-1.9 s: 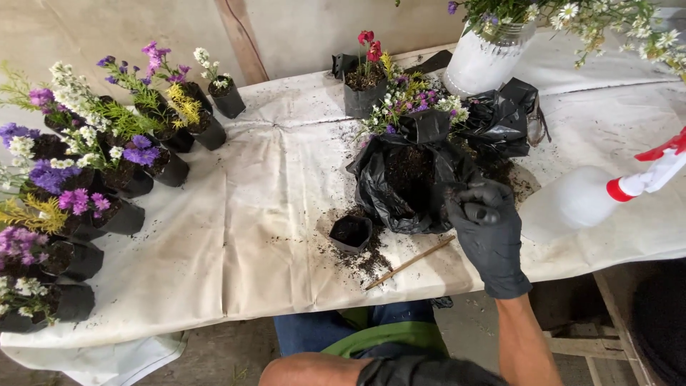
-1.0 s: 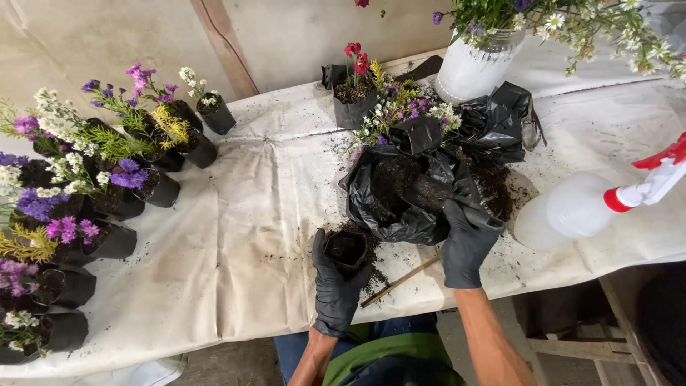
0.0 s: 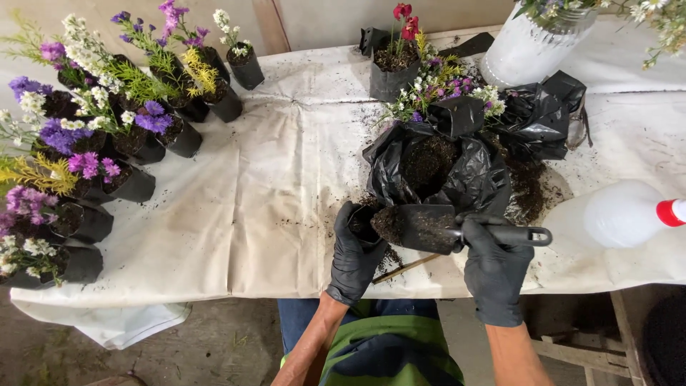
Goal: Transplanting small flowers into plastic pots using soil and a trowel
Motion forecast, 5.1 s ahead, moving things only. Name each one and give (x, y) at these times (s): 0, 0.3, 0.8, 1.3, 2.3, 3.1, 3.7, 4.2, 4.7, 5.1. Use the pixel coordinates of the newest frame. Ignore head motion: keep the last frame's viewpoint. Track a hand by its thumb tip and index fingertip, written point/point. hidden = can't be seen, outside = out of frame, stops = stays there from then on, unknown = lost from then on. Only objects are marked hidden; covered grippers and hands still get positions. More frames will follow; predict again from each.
black hand trowel: (456, 229) (443, 226) (406, 225) (392, 226) (394, 223) (465, 171) (469, 184) (491, 188) (468, 218) (436, 219)
left hand: (386, 240)/(349, 202) (385, 243)/(351, 202) (383, 240)/(346, 202) (387, 246)/(348, 203) (390, 245)/(346, 200) (378, 221)/(372, 203) (367, 215)/(368, 204) (369, 218)/(368, 207) (362, 244)/(360, 223) (370, 244)/(355, 212)
right hand: (466, 221)/(474, 217) (447, 217)/(452, 215) (393, 218)/(400, 213) (387, 218)/(394, 230) (390, 223)/(398, 229) (461, 161)/(467, 167) (464, 177)/(476, 173) (497, 182)/(509, 178) (474, 207)/(486, 205) (433, 212)/(441, 209)

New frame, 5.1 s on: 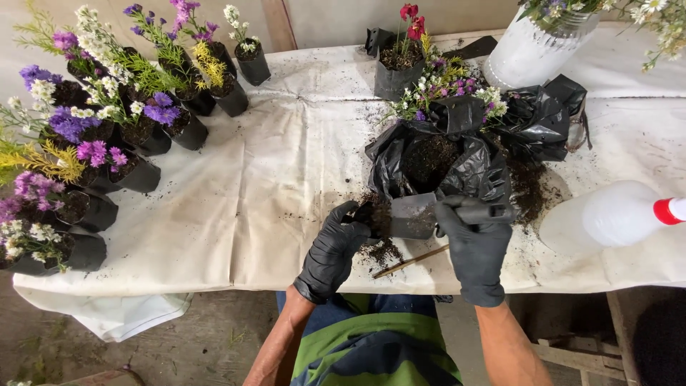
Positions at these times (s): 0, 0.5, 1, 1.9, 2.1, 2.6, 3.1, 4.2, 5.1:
black hand trowel: (437, 214) (412, 215) (395, 216) (494, 191) (469, 176) (468, 170) (493, 175) (487, 198) (417, 219)
left hand: (372, 239)/(358, 207) (373, 238)/(374, 229) (367, 254)/(361, 218) (378, 258)/(374, 218) (392, 258)/(386, 207) (392, 254)/(389, 208) (382, 254)/(381, 212) (362, 244)/(364, 231) (368, 237)/(359, 206)
right hand: (435, 207)/(443, 205) (403, 205)/(410, 203) (398, 203)/(402, 207) (498, 178)/(505, 183) (464, 169)/(471, 180) (458, 171)/(463, 181) (496, 166)/(500, 176) (497, 193)/(511, 192) (414, 213)/(421, 212)

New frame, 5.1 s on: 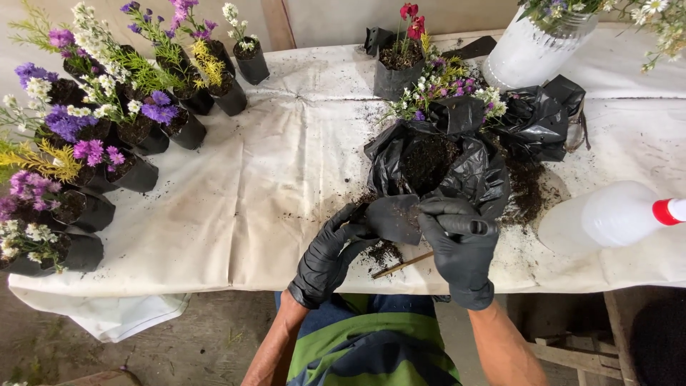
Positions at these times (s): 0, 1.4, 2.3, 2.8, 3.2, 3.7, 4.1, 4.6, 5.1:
black hand trowel: (418, 220) (477, 167) (474, 174) (474, 174) (474, 175) (489, 169) (478, 175) (480, 181) (471, 208)
thin wooden stick: (407, 263) (407, 263) (420, 259) (428, 245) stops
left hand: (368, 238)/(360, 207) (381, 250)/(372, 218) (376, 246)/(362, 218) (384, 253)/(373, 218) (382, 252)/(375, 215) (377, 246)/(360, 201) (376, 247)/(359, 203) (374, 247)/(353, 200) (370, 247)/(346, 199)
right hand: (415, 213)/(422, 213) (481, 157)/(484, 158) (410, 257)/(407, 250) (462, 223)/(470, 217) (508, 179)/(526, 179) (497, 168)/(506, 169) (492, 174)/(494, 172) (496, 183)/(503, 180) (493, 209)/(494, 208)

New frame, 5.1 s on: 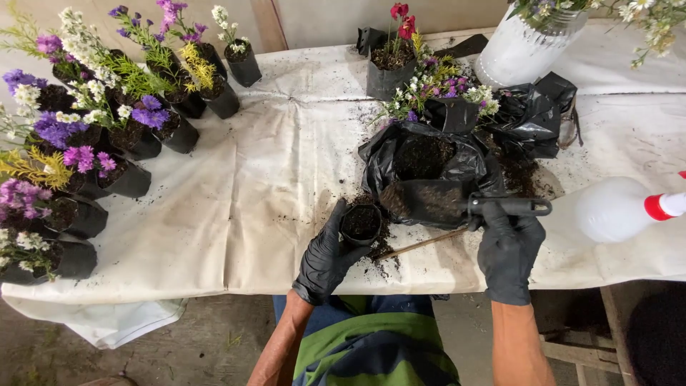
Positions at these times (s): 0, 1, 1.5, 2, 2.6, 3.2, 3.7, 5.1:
black hand trowel: (466, 205) (418, 219) (415, 220) (475, 173) (463, 171) (468, 183) (466, 188) (429, 212)
left hand: (367, 246)/(341, 199) (372, 249)/(358, 214) (373, 246)/(364, 223) (375, 248)/(370, 222) (383, 246)/(371, 216) (382, 246)/(372, 218) (383, 245)/(370, 214) (374, 246)/(355, 203)
right hand: (487, 205)/(489, 204) (427, 218)/(431, 216) (424, 218)/(429, 217) (494, 169)/(499, 171) (462, 172)/(476, 166) (472, 180)/(478, 180) (472, 186)/(477, 185) (435, 204)/(438, 202)

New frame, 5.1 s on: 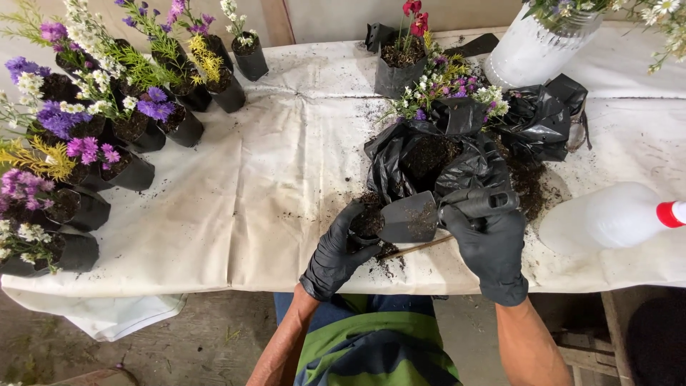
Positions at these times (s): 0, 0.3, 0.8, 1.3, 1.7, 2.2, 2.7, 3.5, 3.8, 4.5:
black hand trowel: (437, 213) (433, 217) (436, 213) (433, 221) (432, 217) (486, 198) (483, 175) (478, 185) (488, 196) (442, 224)
left hand: (379, 246)/(362, 203) (378, 244)/(362, 209) (383, 246)/(367, 214) (383, 247)/(370, 216) (383, 246)/(366, 213) (381, 251)/(370, 219) (385, 245)/(373, 215) (385, 248)/(376, 222) (381, 249)/(360, 211) (379, 250)/(360, 208)
right hand: (443, 206)/(447, 204) (439, 206)/(442, 203) (442, 205)/(445, 206) (445, 212)/(447, 209) (435, 207)/(444, 211) (505, 190)/(500, 191) (489, 172)/(493, 176) (490, 185)/(498, 182) (506, 193)/(514, 192) (446, 225)/(455, 224)

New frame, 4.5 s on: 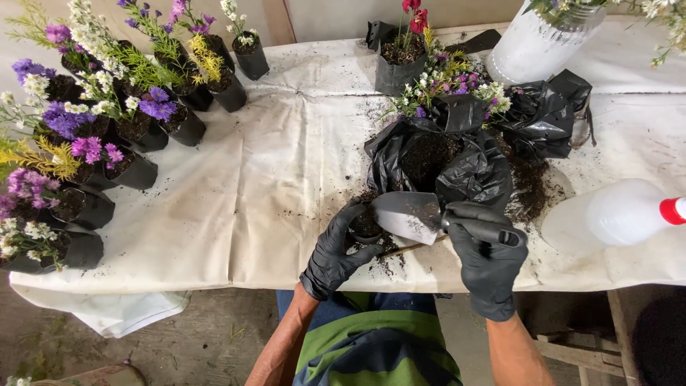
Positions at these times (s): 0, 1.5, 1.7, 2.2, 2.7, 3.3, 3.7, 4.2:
black hand trowel: (442, 221) (476, 162) (460, 178) (464, 190) (494, 186) stops
small black plastic pot: (366, 223) (369, 219) (363, 223) (366, 222) (390, 220) (368, 220) (372, 224) (373, 221)
left hand: (379, 247)/(360, 205) (388, 243)/(366, 188) (383, 249)/(358, 191) (378, 240)/(357, 193) (380, 233)/(358, 209) (363, 227)/(354, 228) (377, 242)/(371, 211) (365, 232)/(357, 238)
right hand: (446, 222)/(454, 221) (500, 174)/(506, 165) (469, 203)/(492, 194) (470, 190)/(490, 181) (452, 223)/(461, 212) (391, 185)/(401, 190) (401, 195)/(405, 208) (392, 216)/(394, 214)

